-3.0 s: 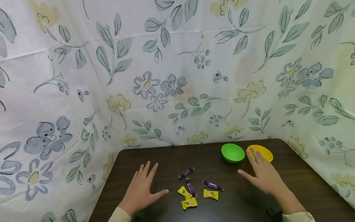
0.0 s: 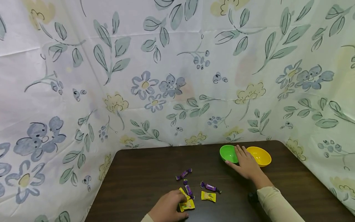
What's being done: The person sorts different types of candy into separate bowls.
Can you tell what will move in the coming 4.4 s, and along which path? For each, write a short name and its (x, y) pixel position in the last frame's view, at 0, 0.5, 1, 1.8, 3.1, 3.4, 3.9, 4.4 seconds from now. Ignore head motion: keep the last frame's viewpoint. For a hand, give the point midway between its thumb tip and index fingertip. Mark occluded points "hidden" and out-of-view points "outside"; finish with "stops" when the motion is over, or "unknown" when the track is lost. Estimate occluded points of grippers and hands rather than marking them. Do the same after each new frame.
yellow wrapped candy: (187, 205) (187, 205) (188, 205) (193, 186) (215, 156) (220, 152) (232, 156) (232, 156)
left hand: (188, 212) (187, 211) (188, 209) (192, 191) (214, 159) (221, 154) (226, 153) (207, 149)

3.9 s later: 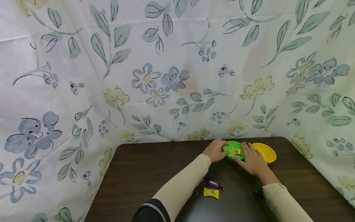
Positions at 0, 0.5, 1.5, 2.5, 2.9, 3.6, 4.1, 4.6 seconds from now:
left hand: (230, 150) (211, 146) (183, 184) (184, 193) (185, 195) (186, 197) (187, 197) (189, 196)

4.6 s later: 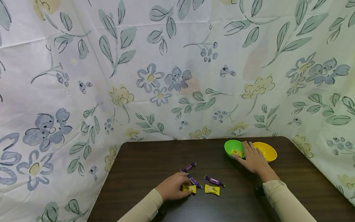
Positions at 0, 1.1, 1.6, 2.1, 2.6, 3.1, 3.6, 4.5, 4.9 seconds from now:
yellow wrapped candy: (190, 189) (200, 177) (205, 171) (207, 164) (212, 156) (219, 151) (228, 148) hidden hidden
left hand: (191, 192) (202, 181) (206, 174) (209, 168) (214, 159) (220, 154) (228, 150) (218, 151) (212, 162)

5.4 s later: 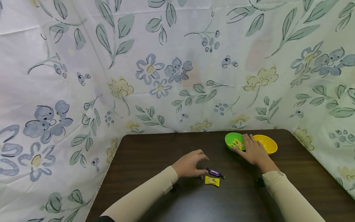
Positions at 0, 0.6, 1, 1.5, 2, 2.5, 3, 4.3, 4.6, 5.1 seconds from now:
yellow wrapped candy: (212, 181) (212, 181) (212, 181) (212, 181) (213, 181) (212, 181) (213, 182) (213, 167) (217, 158) (222, 148)
left hand: (208, 168) (209, 179) (210, 181) (210, 182) (212, 184) (213, 184) (214, 184) (213, 169) (217, 161) (222, 150)

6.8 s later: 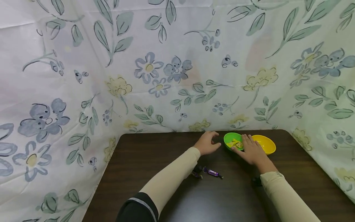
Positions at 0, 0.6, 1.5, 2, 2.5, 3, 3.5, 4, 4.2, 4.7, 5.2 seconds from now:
left hand: (220, 140) (190, 141) (187, 159) (194, 163) (204, 168) (210, 171) (211, 174) (210, 175) (210, 175) (211, 176) (215, 175)
right hand: (238, 142) (237, 141) (247, 143) (261, 144) (266, 144) (266, 143) (265, 142) stops

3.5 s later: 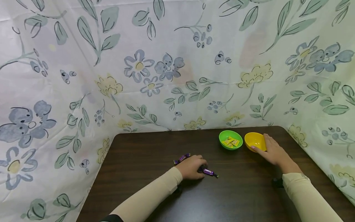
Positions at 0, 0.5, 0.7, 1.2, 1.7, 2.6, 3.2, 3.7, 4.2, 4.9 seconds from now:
purple wrapped candy: (209, 172) (209, 173) (208, 173) (209, 173) (213, 173) (222, 165) (230, 151) (238, 142) (253, 144) (253, 144)
left hand: (206, 173) (205, 175) (205, 175) (206, 175) (210, 175) (219, 167) (228, 154) (237, 143) (245, 138) (210, 149)

